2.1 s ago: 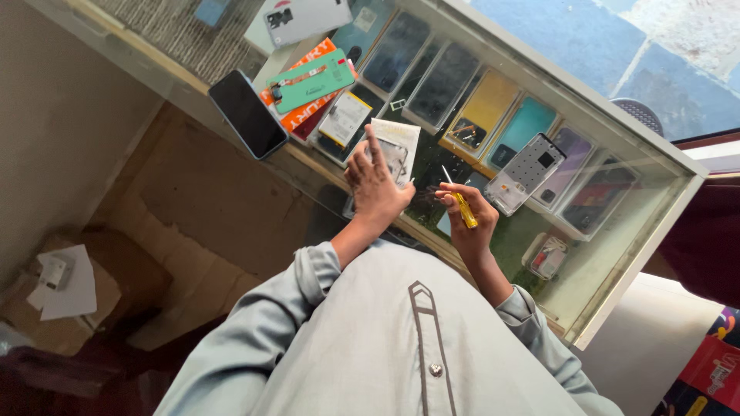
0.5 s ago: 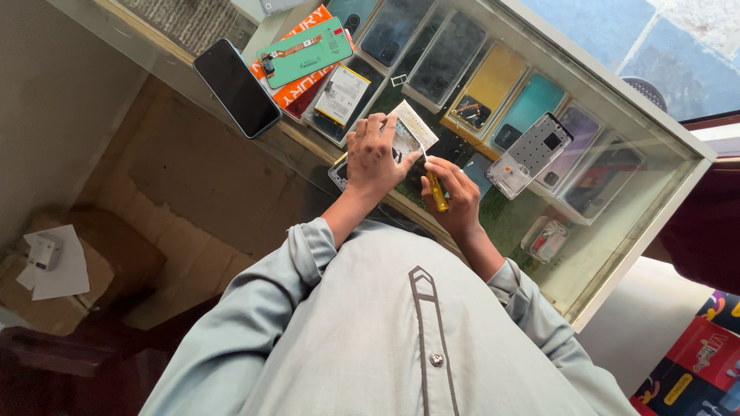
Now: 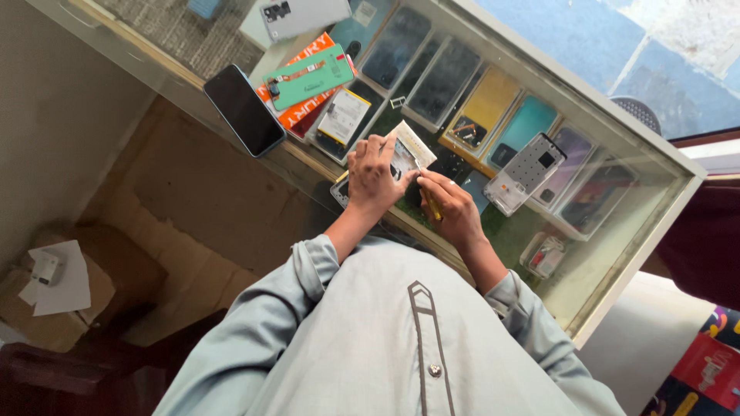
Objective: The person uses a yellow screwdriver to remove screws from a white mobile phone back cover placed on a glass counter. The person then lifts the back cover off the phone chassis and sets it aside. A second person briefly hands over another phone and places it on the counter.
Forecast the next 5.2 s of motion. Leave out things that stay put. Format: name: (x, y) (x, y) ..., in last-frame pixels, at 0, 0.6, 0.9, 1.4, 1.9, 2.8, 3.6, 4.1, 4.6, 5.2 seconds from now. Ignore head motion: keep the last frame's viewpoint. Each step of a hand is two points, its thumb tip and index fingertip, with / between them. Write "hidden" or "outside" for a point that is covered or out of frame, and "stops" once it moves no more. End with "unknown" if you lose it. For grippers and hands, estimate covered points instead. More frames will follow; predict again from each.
yellow screwdriver: (429, 199) (429, 198) (428, 200) (430, 200) (431, 202) (430, 195) (428, 175) (428, 172) (426, 166) (429, 175)
open phone chassis frame: (373, 173) (376, 181) (375, 185) (376, 188) (376, 186) (374, 184) (369, 162) stops
left hand: (417, 174)/(394, 135) (416, 181)/(394, 142) (416, 183)/(394, 146) (417, 185)/(393, 146) (415, 185)/(393, 147) (415, 181)/(391, 147) (408, 159)/(386, 117) stops
right hand: (425, 201)/(423, 182) (425, 203)/(422, 184) (424, 205)/(422, 185) (424, 203)/(421, 187) (423, 203)/(421, 188) (422, 202)/(421, 183) (419, 168)/(415, 158) stops

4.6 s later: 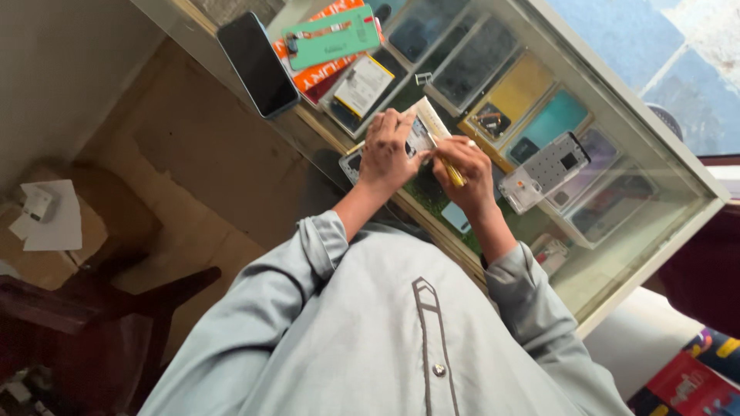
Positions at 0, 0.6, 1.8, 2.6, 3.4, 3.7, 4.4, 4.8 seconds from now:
open phone chassis frame: (384, 150) (384, 155) (385, 155) (389, 159) (390, 159) (395, 158) (398, 161) (401, 160)
left hand: (429, 158)/(412, 113) (426, 158)/(411, 113) (427, 159)/(411, 114) (428, 161)/(413, 117) (428, 161)/(421, 117) (432, 163)/(426, 118) (435, 165)/(431, 120) (438, 169)/(434, 123)

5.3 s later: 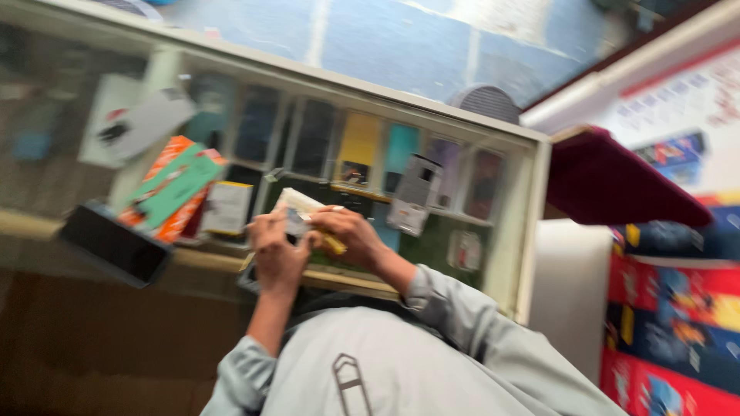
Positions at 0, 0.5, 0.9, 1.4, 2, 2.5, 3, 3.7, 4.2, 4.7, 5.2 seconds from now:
yellow screwdriver: (325, 236) (331, 246) (330, 244) (326, 243) (323, 233) (319, 227) (320, 228) (313, 226) (321, 231) (312, 227) (317, 233)
left hand: (309, 235)/(283, 203) (310, 239)/(277, 208) (310, 240)/(278, 211) (306, 239)/(272, 209) (305, 224)/(269, 197) stops
right hand: (314, 240)/(310, 220) (315, 249)/(311, 233) (315, 240)/(312, 232) (313, 247)/(311, 236) (310, 231)/(307, 222) (308, 226)/(306, 220) (307, 226)/(306, 221) (305, 225)/(304, 221) (301, 221)/(301, 217) stops

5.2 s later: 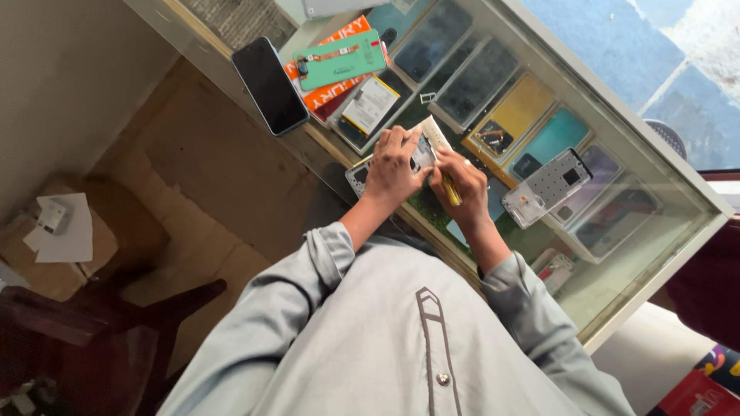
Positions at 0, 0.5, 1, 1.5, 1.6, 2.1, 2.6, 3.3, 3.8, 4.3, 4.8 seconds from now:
yellow screwdriver: (446, 183) (438, 172) (443, 177) (439, 175) (438, 171) (444, 179) (438, 169) (437, 167) (444, 175) (437, 166) (479, 174)
right hand: (432, 165)/(437, 159) (429, 166)/(434, 159) (431, 166)/(436, 159) (427, 169)/(435, 159) (427, 164)/(434, 155) (428, 161)/(433, 155) (427, 168)/(433, 158) (426, 161)/(430, 155) (426, 158)/(430, 151) (426, 159)/(431, 152) (460, 149)/(451, 147)

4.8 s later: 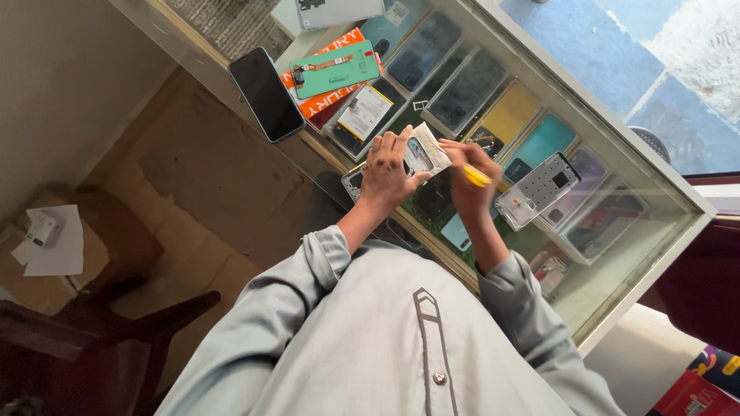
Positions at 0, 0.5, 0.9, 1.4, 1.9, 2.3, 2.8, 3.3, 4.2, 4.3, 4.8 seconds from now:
yellow screwdriver: (473, 174) (462, 176) (469, 174) (467, 177) (442, 180) (460, 185) (469, 243) (479, 183) (454, 188) stops
open phone chassis frame: (386, 170) (389, 169) (401, 183) (406, 197) (401, 198) (398, 185) (394, 164) (391, 174) (419, 136) (418, 126) (407, 117)
left hand: (427, 176)/(408, 124) (431, 178)/(411, 125) (445, 191)/(428, 138) (426, 177)/(433, 182) (427, 173)/(436, 180) (426, 162)/(433, 174) (419, 129)/(433, 145) (421, 141)/(431, 156) (428, 135)/(441, 132) (428, 140)/(443, 134) (429, 139)/(446, 128)
right hand: (454, 150)/(446, 149) (442, 165)/(444, 157) (446, 166)/(441, 164) (442, 177)/(449, 171) (440, 175)/(447, 172) (457, 172)/(457, 171) (462, 227)/(465, 232) (456, 162)/(452, 160) (458, 168)/(449, 156) stops

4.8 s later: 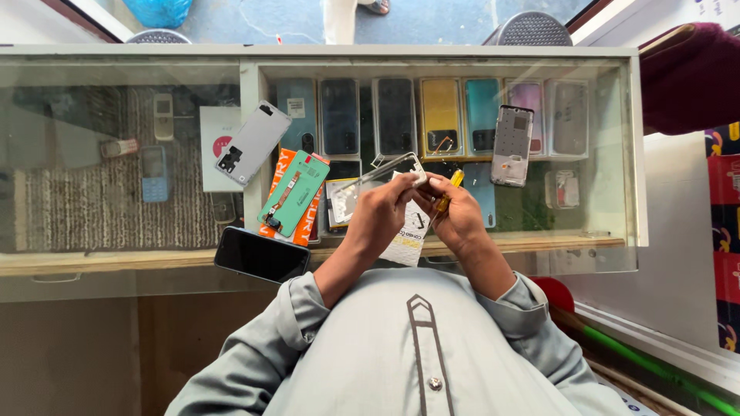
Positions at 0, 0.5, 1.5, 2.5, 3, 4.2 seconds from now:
yellow screwdriver: (447, 194) (477, 155) (451, 192) (464, 208) (523, 229) (466, 248)
open phone chassis frame: (376, 185) (378, 178) (374, 227) (385, 240) (407, 223) (402, 219)
left hand: (410, 191)/(414, 175) (376, 174)/(381, 159) (377, 191)/(380, 184) (384, 207)/(386, 196) (423, 209)/(431, 197) (438, 230)/(425, 189)
right hand: (440, 180)/(423, 175) (461, 162)/(450, 158) (432, 188)/(436, 178) (443, 211)/(457, 209) (503, 222)/(497, 227) (453, 236)/(458, 226)

